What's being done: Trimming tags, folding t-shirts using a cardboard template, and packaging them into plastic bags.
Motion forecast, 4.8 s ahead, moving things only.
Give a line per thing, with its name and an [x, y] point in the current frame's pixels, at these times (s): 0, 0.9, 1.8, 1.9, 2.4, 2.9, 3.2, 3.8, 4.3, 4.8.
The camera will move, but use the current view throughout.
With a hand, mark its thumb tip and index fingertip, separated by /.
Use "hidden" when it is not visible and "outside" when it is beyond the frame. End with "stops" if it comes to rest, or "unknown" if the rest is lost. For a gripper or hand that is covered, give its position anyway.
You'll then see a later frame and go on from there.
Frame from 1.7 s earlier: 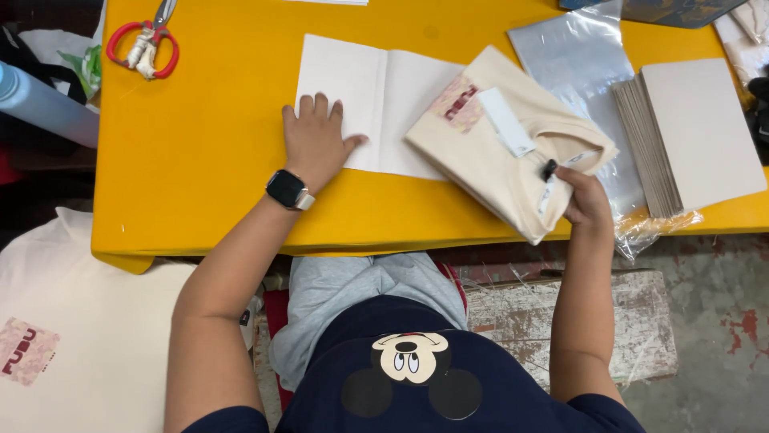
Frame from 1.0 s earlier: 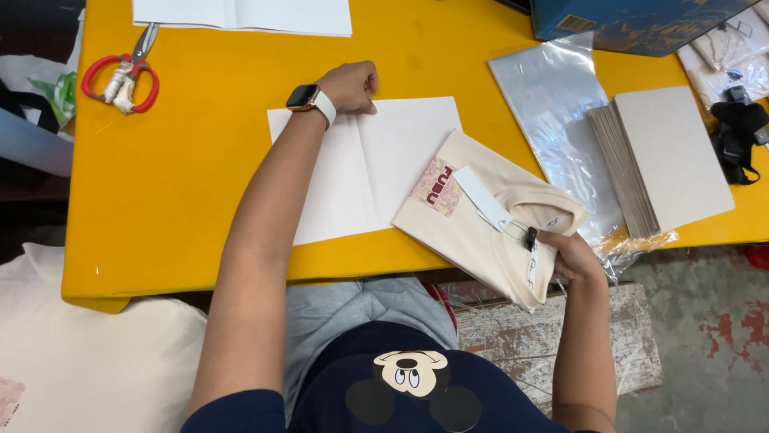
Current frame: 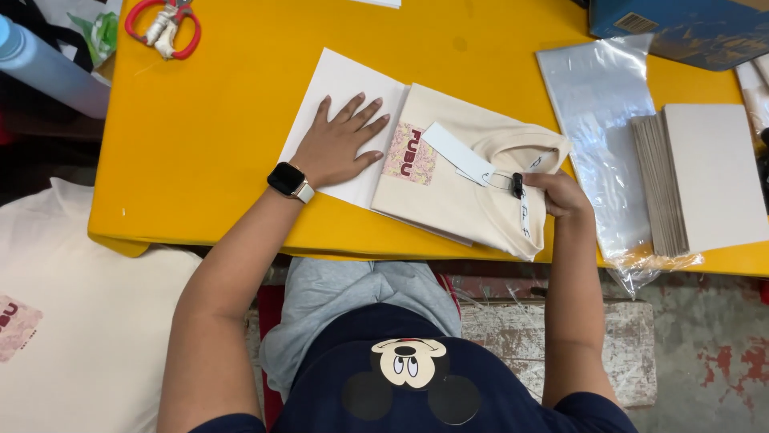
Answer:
folded cream t-shirt: [469, 171] [463, 170] [485, 175] [484, 181] [472, 180] [432, 190] [429, 188] [427, 199] [440, 206] [443, 227]
white paper sheet: [379, 142] [376, 143] [434, 147] [427, 150] [427, 154] [418, 135] [419, 136] [414, 139] [437, 154] [447, 177]
clear plastic bag: [601, 138] [601, 138] [601, 138] [601, 138] [601, 138] [601, 138] [601, 138] [601, 138] [603, 143] [592, 125]
left hand: [383, 154]/[387, 122] [382, 156]/[388, 122] [466, 203]/[472, 194] [464, 213]/[469, 202] [445, 228]/[463, 210] [397, 212]/[418, 184] [425, 172]/[431, 145] [432, 148]/[419, 109] [429, 154]/[404, 113] [441, 182]/[421, 131]
right hand: [519, 176]/[513, 160] [509, 174]/[517, 158] [526, 151]/[538, 154] [511, 156]/[515, 162] [522, 210]/[531, 202] [462, 193]/[465, 151] [455, 195]/[455, 161] [423, 133]/[416, 100] [539, 75]/[562, 63] [582, 63]/[583, 65]

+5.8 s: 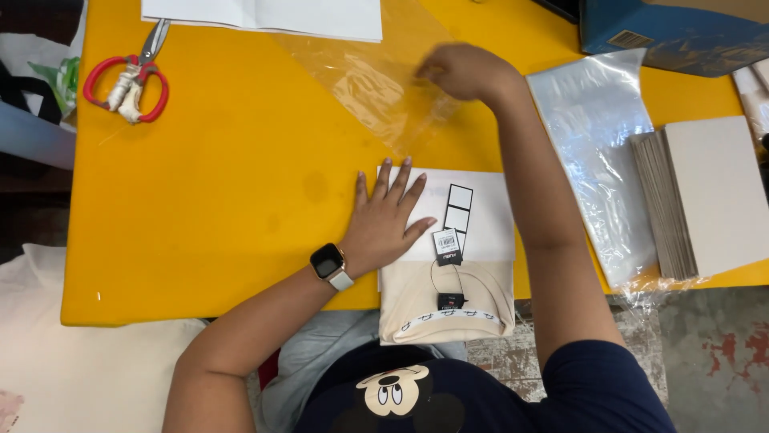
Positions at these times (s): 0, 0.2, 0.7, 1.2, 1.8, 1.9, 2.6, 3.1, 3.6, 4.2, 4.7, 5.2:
folded cream t-shirt: [446, 265] [446, 265] [446, 265] [446, 265] [446, 265] [446, 265] [441, 267] [437, 292] [435, 292] [437, 282] [441, 285] [446, 286]
white paper sheet: [442, 216] [442, 216] [442, 216] [442, 216] [442, 216] [442, 216] [436, 213] [423, 240] [419, 244] [421, 237] [426, 236] [437, 236]
clear plastic bag: [379, 78] [395, 75] [428, 72] [431, 72] [459, 110] [472, 120] [466, 152] [416, 179] [423, 182] [405, 200] [418, 177] [423, 185]
left hand: [434, 220]/[424, 176] [423, 180]/[417, 148] [397, 119]/[397, 93] [390, 83]/[400, 79] [423, 153]/[437, 132] [423, 162]/[442, 143] [358, 165]/[365, 172] [351, 256]/[355, 258] [335, 226]/[339, 230] [364, 287]/[370, 283] [337, 224]/[342, 229] [362, 260]/[367, 262]
right hand: [428, 70]/[416, 69] [434, 119]/[435, 95] [453, 110]/[439, 99] [441, 93]/[447, 72] [509, 145]/[494, 124] [509, 167]/[500, 144] [473, 234]/[470, 207] [474, 255]/[460, 230] [453, 396]/[416, 343] [446, 346]/[426, 326] [452, 341]/[435, 321] [454, 339]/[440, 313]

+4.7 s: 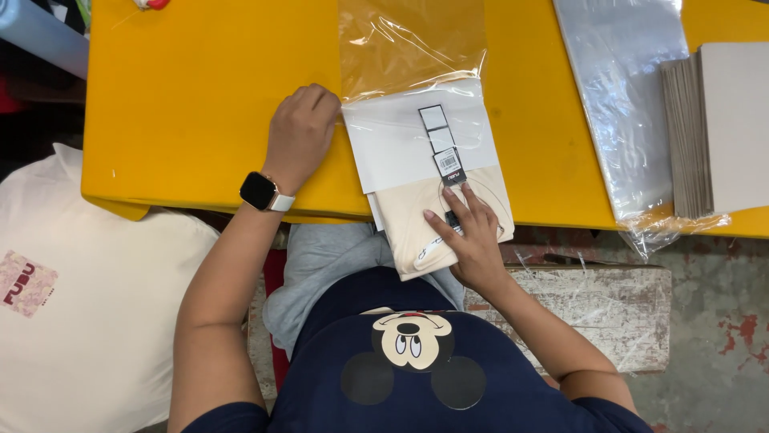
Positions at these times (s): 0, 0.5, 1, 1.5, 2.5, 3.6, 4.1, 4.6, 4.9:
folded cream t-shirt: [433, 186] [436, 181] [437, 181] [435, 180] [429, 149] [422, 112] [446, 156] stops
white paper sheet: [421, 135] [430, 128] [428, 125] [429, 124] [414, 100] [385, 73] [446, 198] [443, 200] [440, 202]
clear plastic bag: [412, 58] [418, 69] [405, 66] [419, 40] [401, 58] [427, 124] [447, 134] stops
left hand: [332, 112]/[336, 115] [355, 150]/[359, 152] [388, 169]/[415, 144] [394, 187]/[424, 170] [441, 218]/[467, 198] [325, 100]/[304, 54] [338, 152]/[337, 139] [439, 126]/[433, 80] [434, 120]/[426, 78]
right hand: [438, 236]/[422, 214] [438, 228]/[426, 201] [484, 180]/[488, 130] [468, 239]/[484, 171] [457, 244]/[460, 221] [520, 201]/[522, 169] [557, 147]/[555, 129] [461, 123]/[469, 79] [463, 121]/[463, 81]

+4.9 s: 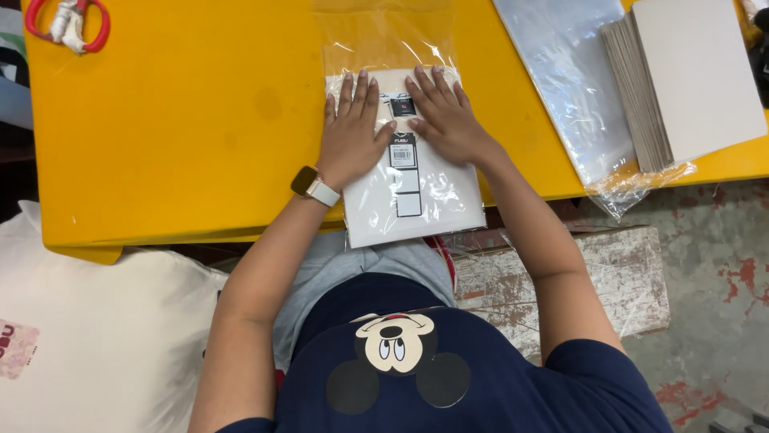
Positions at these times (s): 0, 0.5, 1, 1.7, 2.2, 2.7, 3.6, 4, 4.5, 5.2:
folded cream t-shirt: [404, 150] [402, 135] [418, 10] [402, 52] [409, 76] [412, 92] [413, 90] [399, 74] [403, 60] [405, 137]
white paper sheet: [411, 196] [407, 183] [418, 4] [399, 25] hidden hidden hidden [398, 54] [401, 35] [400, 103]
clear plastic bag: [400, 130] [400, 123] [419, 13] [405, 81] [407, 115] [405, 131] [408, 128] [399, 113] [407, 93] [407, 143]
left hand: [389, 117]/[374, 78] [344, 72]/[321, 57] [333, 14]/[322, 32] [349, 105]/[344, 102] [383, 130]/[382, 80] [375, 138]/[377, 91] [381, 133]/[381, 86] [363, 121]/[369, 77] [374, 141]/[383, 97] [367, 215]/[375, 202]
right hand: [416, 113]/[410, 75] [458, 46]/[469, 58] unknown

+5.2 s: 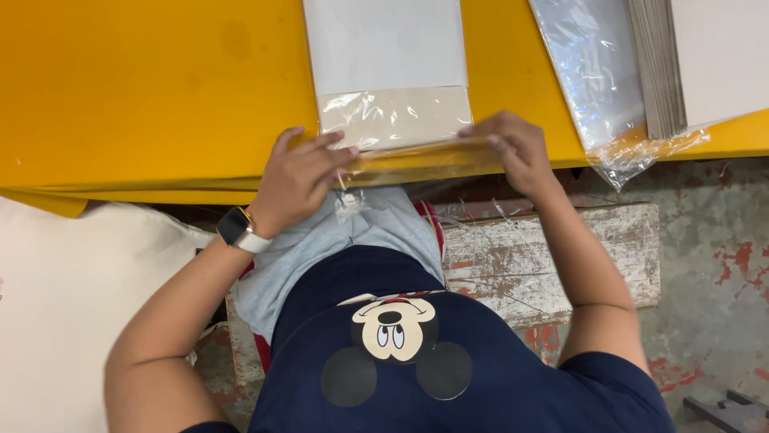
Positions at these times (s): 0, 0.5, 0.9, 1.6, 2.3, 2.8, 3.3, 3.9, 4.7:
folded cream t-shirt: [390, 84] [388, 79] [387, 77] [388, 53] [375, 79] [375, 82] [379, 85] [372, 78] [367, 78]
white paper sheet: [387, 45] [384, 42] [383, 39] [382, 9] [372, 35] [373, 42] [380, 45] [370, 35] [364, 41]
clear plastic bag: [392, 90] [388, 72] [386, 70] [386, 44] [374, 70] [375, 73] [379, 78] [371, 70] [367, 72]
left hand: [344, 169]/[355, 155] [316, 96]/[317, 109] [314, 90]/[305, 89] [387, 78]/[375, 29] [393, 118]/[376, 22] [393, 113]/[374, 27] [376, 26]/outside [367, 128]/[363, 81] [378, 68]/[350, 6]
right hand: [487, 134]/[469, 139] [478, 80]/[467, 97] [465, 75]/[464, 95] [465, 72]/[470, 92] [381, 54]/[376, 2] [380, 57]/[374, 8] [410, 24]/outside [443, 87]/[456, 108] [379, 59]/[383, 6]

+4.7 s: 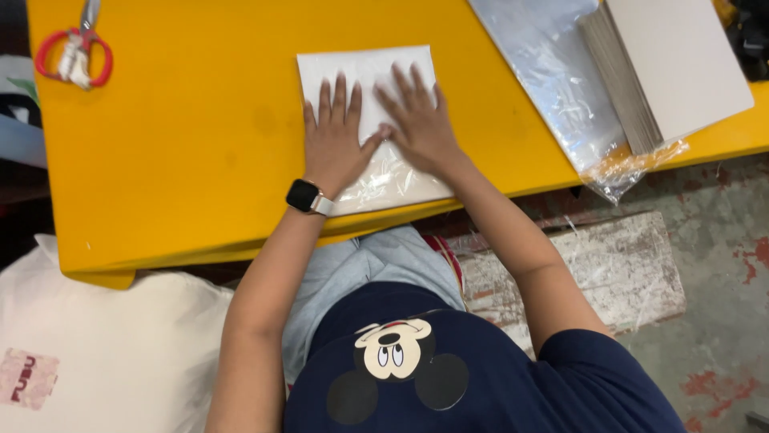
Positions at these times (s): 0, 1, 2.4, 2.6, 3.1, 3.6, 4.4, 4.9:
folded cream t-shirt: [376, 135] [407, 62] [331, 196] [392, 120] hidden hidden hidden hidden
white paper sheet: [370, 106] [413, 98] [364, 227] [424, 152] hidden hidden hidden hidden
clear plastic bag: [375, 130] [410, 74] [337, 202] [398, 125] hidden hidden hidden hidden
left hand: [386, 126]/[356, 80] [319, 121]/[331, 108] [203, 201]/[193, 175] [215, 193]/[210, 171] [202, 207]/[199, 184] outside outside outside
right hand: [385, 118]/[382, 77] [504, 108]/[503, 93] [409, 173]/[393, 156] [473, 99]/[467, 65] [440, 126]/[425, 93] [359, 183]/[352, 172] [331, 210]/[317, 207] [327, 200]/[317, 200]

